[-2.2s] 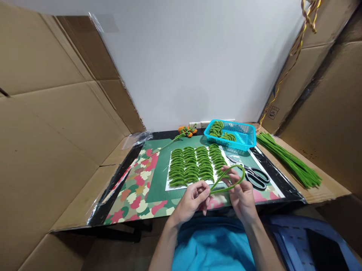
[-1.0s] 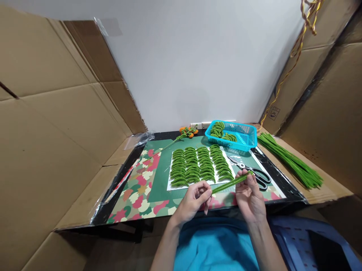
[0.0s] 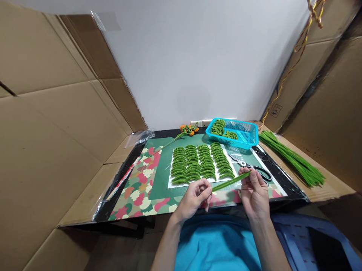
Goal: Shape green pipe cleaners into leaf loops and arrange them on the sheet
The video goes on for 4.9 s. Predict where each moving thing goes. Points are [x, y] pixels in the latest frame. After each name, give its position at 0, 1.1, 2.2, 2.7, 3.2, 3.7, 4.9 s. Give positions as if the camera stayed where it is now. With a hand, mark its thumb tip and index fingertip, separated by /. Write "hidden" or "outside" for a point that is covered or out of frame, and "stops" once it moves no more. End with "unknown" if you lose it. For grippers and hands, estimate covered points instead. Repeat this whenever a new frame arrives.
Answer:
green pipe cleaner: [228, 183] [213, 204] [221, 191] [215, 201] [202, 196] [202, 191] [213, 199]
black and white scissors: [254, 169] [250, 171] [251, 173] [254, 175] [253, 167] [233, 177] [229, 180]
left hand: [213, 187]/[210, 194] [222, 187]/[221, 186] [225, 192]/[223, 196] [224, 190]/[223, 195] [212, 178]/[213, 180] [203, 166]/[206, 176] [220, 175]/[220, 180]
right hand: [253, 171]/[250, 170] [256, 172]/[255, 163] [254, 178]/[256, 169] [258, 183]/[261, 172] [249, 170]/[253, 156] [230, 179]/[230, 166] [232, 187]/[229, 168]

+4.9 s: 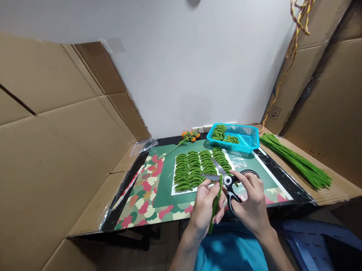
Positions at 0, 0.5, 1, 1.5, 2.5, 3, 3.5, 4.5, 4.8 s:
green pipe cleaner: [215, 205] [215, 203] [221, 208] [221, 212] [222, 212] [223, 210] [163, 182] [213, 190] [223, 194]
green pipe cleaner piece: hidden hidden hidden hidden hidden [220, 199] [168, 173] [157, 186] [157, 186]
black and white scissors: [231, 184] [230, 183] [233, 182] [231, 182] [234, 184] [243, 176] [259, 172] [256, 173] [255, 174]
left hand: [221, 180]/[222, 185] [219, 178]/[221, 180] [226, 179]/[230, 189] [225, 180]/[228, 190] [225, 180]/[229, 187] [223, 181]/[225, 190] [168, 174]/[170, 178] [221, 185]/[224, 192] [226, 192]/[228, 199]
right hand: [235, 191]/[230, 172] [235, 191]/[229, 171] [233, 190]/[228, 175] [228, 190]/[227, 177] [232, 192]/[229, 176] [245, 183]/[240, 170] [263, 176]/[262, 171] [262, 178]/[260, 170] [257, 174]/[259, 165]

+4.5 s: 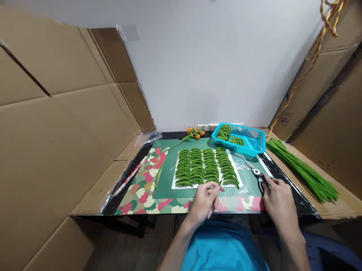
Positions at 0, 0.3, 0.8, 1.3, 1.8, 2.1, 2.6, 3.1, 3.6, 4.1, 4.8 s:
green pipe cleaner: [214, 188] [223, 193] [224, 197] [237, 188] [235, 182] [233, 177] [230, 176] [222, 190] [221, 189] stops
left hand: [222, 184]/[224, 191] [226, 191]/[228, 199] [228, 197]/[230, 205] [225, 193]/[229, 203] [222, 190]/[226, 198] [221, 187]/[225, 196] [221, 188]/[224, 198] [216, 185]/[217, 203] [213, 182]/[214, 198] [212, 181]/[216, 194] [216, 182]/[218, 197]
right hand: [264, 183]/[263, 174] [260, 177]/[263, 169] [229, 192]/[228, 196] [254, 179]/[257, 174] [247, 178]/[254, 172] [237, 187]/[233, 181] [231, 189]/[227, 176] [223, 196]/[225, 201] [225, 192]/[226, 197] [225, 193]/[226, 201] [225, 194]/[223, 197]

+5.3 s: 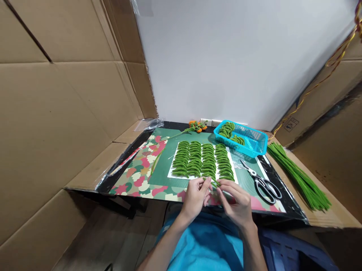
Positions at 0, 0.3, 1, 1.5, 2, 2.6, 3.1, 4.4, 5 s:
left hand: [212, 175]/[211, 190] [213, 176]/[216, 183] [213, 177]/[219, 180] [210, 172]/[215, 182] [212, 175]/[209, 185] [209, 172]/[206, 183] [209, 172]/[203, 182] [214, 176]/[206, 184] [212, 175]/[206, 183]
right hand: [220, 190]/[216, 191] [218, 190]/[214, 188] [215, 191]/[210, 190] [218, 188]/[214, 188] [225, 184]/[223, 184] [225, 180]/[221, 182] [224, 181]/[221, 181] [228, 182]/[227, 184] [227, 183]/[226, 186]

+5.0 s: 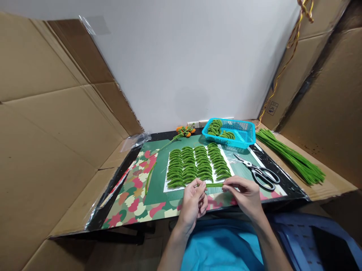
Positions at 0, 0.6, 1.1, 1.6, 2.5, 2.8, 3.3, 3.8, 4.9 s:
green pipe cleaner: [214, 185] [214, 186] [215, 186] [215, 188] [212, 193] [211, 194] [209, 192] [208, 193] [206, 199]
left hand: [207, 180]/[204, 190] [208, 182]/[206, 190] [212, 183]/[211, 188] [214, 186]/[213, 196] [213, 185]/[212, 188] [218, 189]/[218, 193] [217, 189]/[215, 193] [215, 188]/[214, 192] [218, 198]/[215, 200]
right hand: [224, 185]/[224, 187] [225, 184]/[224, 187] [221, 188]/[220, 187] [222, 188]/[220, 189] [218, 194]/[216, 195] [221, 190]/[216, 184] [222, 190]/[221, 193] [218, 192]/[214, 191] [226, 196]/[216, 196]

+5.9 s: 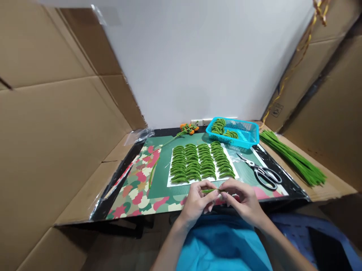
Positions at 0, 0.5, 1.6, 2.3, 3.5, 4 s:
green pipe cleaner: [210, 191] [214, 187] [211, 190] [208, 182] [189, 170] [189, 171]
black and white scissors: [257, 169] [257, 169] [260, 171] [275, 166] [210, 204] hidden
left hand: [221, 190]/[216, 191] [221, 184]/[217, 192] [209, 177]/[219, 195] [213, 177]/[213, 178] [193, 170]/[193, 170] [193, 171]/[193, 172]
right hand: [223, 193]/[220, 192] [231, 190]/[226, 189] [264, 178]/[267, 169] [265, 176]/[274, 163] [212, 216]/[199, 210] unknown

